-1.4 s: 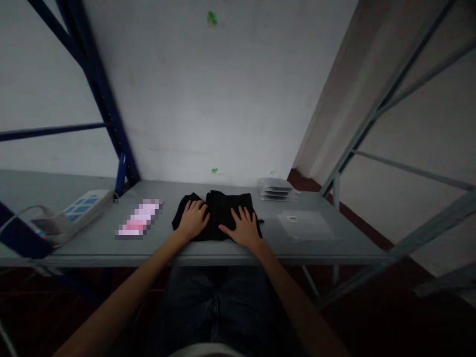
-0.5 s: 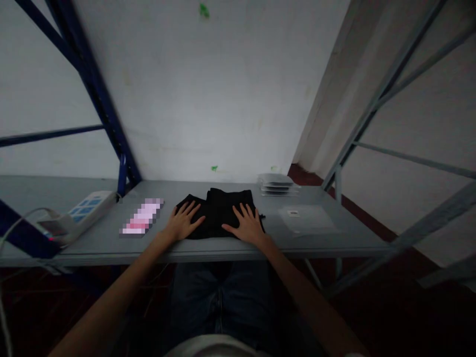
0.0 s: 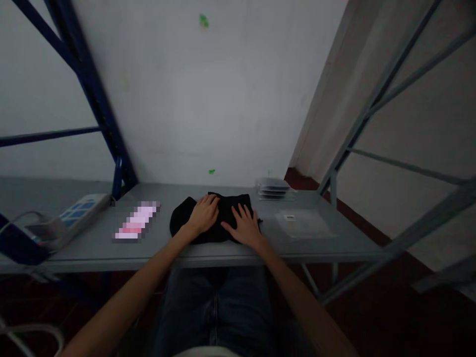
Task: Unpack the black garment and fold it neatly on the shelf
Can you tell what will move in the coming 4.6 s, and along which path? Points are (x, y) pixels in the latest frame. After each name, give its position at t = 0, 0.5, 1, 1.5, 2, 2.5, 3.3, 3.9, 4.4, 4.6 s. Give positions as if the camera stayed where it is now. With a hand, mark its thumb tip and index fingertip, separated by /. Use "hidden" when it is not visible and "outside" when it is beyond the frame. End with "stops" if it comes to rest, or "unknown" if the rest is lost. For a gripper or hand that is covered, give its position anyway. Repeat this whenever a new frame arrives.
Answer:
clear plastic bag with round logo: (273, 183) (273, 183) (273, 183) (273, 183) (273, 182) (257, 177) (226, 207) (227, 208) (223, 207) (228, 205)
left hand: (217, 207)/(221, 201) (220, 210)/(216, 201) (219, 210)/(213, 199) (244, 222)/(242, 209) (248, 234)/(245, 217) (236, 218)/(235, 204) (221, 225)/(226, 220) (218, 222)/(221, 220) (210, 215)/(212, 211) (205, 212)/(206, 209)
right hand: (223, 221)/(232, 206) (228, 211)/(235, 200) (229, 211)/(236, 200) (264, 193)/(264, 183) (293, 194)/(291, 186) (266, 174)/(263, 170) (226, 219)/(223, 218) (223, 222)/(220, 222) (238, 209)/(232, 211) (252, 202)/(246, 204)

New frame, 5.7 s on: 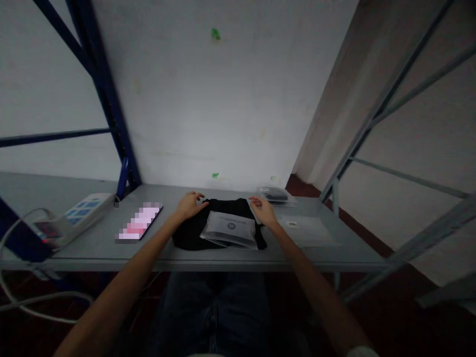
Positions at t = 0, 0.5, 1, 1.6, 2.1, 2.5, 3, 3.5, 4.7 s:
spread black garment: (221, 208) (223, 206) (224, 205) (222, 224) stops
clear plastic bag with round logo: (231, 229) (231, 229) (231, 229) (231, 226) (231, 218) (221, 205) (207, 211) (228, 211) (245, 200)
left hand: (208, 205)/(205, 201) (212, 198)/(211, 195) (215, 197)/(213, 193) (233, 215)/(228, 214) (224, 207)/(221, 209) (211, 199)/(206, 200) (200, 201)/(191, 201) (225, 233)/(226, 224) (222, 216)/(220, 221)
right hand: (251, 205)/(248, 202) (249, 198)/(248, 198) (248, 201)/(248, 199) (242, 240)/(234, 241) (247, 225)/(246, 216) (241, 213)/(242, 205) (232, 224)/(229, 213) (232, 227)/(227, 224) (276, 220)/(273, 217)

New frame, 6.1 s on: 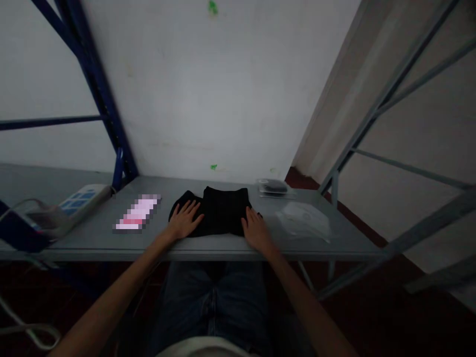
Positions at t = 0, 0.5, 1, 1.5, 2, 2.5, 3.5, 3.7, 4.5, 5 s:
left hand: (203, 216)/(201, 205) (201, 217)/(200, 204) (206, 206)/(208, 199) (212, 205)/(214, 198) (219, 209)/(221, 208) (226, 207)/(219, 211) (217, 198)/(213, 204) (207, 196)/(204, 204) (205, 197)/(204, 199) (188, 203)/(185, 197)
right hand: (243, 219)/(244, 207) (248, 225)/(249, 213) (254, 210)/(252, 200) (249, 206)/(247, 198) (239, 207)/(244, 212) (240, 204)/(243, 208) (243, 195)/(241, 201) (230, 190)/(225, 193) (256, 210)/(256, 209) (253, 211)/(254, 208)

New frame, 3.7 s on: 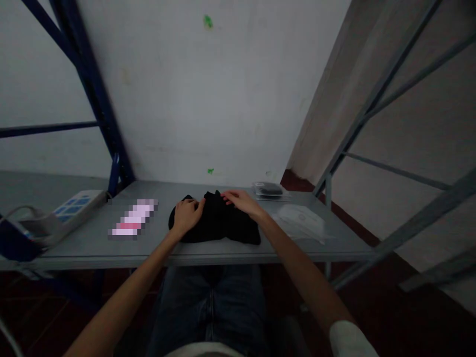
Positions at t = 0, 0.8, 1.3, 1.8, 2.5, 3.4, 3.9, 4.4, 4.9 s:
left hand: (204, 200)/(201, 208) (202, 201)/(201, 203) (185, 208)/(182, 201) (188, 208)/(192, 206) (188, 237)/(191, 237) (178, 222)/(185, 214) (182, 199)/(182, 198) (199, 219)/(205, 215) (204, 185)/(206, 184)
right hand: (226, 194)/(222, 197) (252, 213)/(252, 212) (250, 214)/(251, 212) (256, 207)/(256, 205) (255, 242)/(254, 234) (260, 232)/(256, 229) (254, 217)/(250, 214) (253, 218)/(250, 215) (251, 192)/(252, 191)

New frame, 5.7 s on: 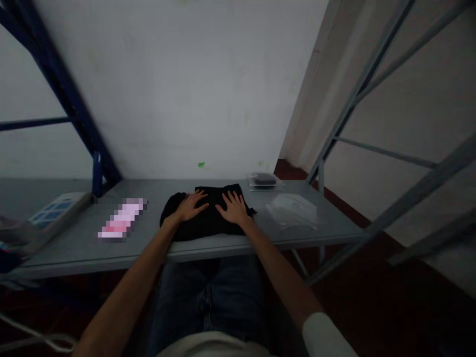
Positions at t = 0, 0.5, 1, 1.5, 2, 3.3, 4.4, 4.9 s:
spread black garment: (211, 213) (211, 213) (214, 207) (220, 205) (196, 219) stops
clear plastic bag with white label: (263, 178) (263, 178) (263, 178) (263, 178) (262, 177) (225, 197) (206, 210) (197, 205)
folded black garment: hidden hidden hidden hidden hidden hidden (205, 217) (210, 193)
left hand: (209, 204)/(208, 196) (209, 203)/(208, 195) (208, 203)/(208, 194) (222, 207)/(223, 198) (239, 225)/(240, 211) (207, 205)/(209, 203) (200, 220)/(198, 214) (189, 212)/(181, 205)
right hand: (217, 206)/(223, 194) (219, 202)/(226, 191) (243, 189)/(239, 185) (246, 190)/(242, 186) (254, 188)/(251, 185) (248, 196)/(247, 196) (219, 217)/(210, 210) (224, 199)/(224, 193)

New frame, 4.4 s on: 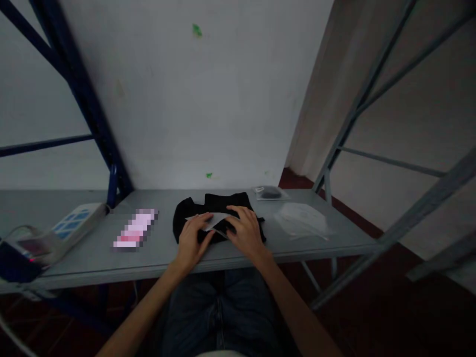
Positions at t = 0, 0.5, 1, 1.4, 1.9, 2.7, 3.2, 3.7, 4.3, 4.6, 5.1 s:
clear plastic bag with white label: (218, 220) (209, 216) (195, 205) (179, 207) (202, 209) (208, 212) (208, 215) (229, 205) (238, 212) (267, 189) (308, 218)
folded black garment: (222, 228) (230, 206) (244, 185) (233, 205) (238, 207) stops
left hand: (211, 230)/(210, 224) (200, 222)/(193, 216) (190, 216)/(181, 214) (175, 217)/(165, 214) (190, 216)/(184, 218) (195, 225)/(181, 219) (211, 234)/(217, 229) (208, 227)/(209, 223) (214, 234)/(215, 231) (213, 233)/(216, 227) (213, 232)/(216, 226)
right hand: (229, 227)/(221, 220) (235, 210)/(235, 203) (258, 187)/(254, 186) (240, 200)/(240, 202) (241, 213)/(240, 200) (235, 214)/(228, 212) (220, 230)/(213, 229) (249, 212)/(243, 214) (231, 229)/(222, 221) (259, 207)/(251, 199) (298, 217)/(297, 214)

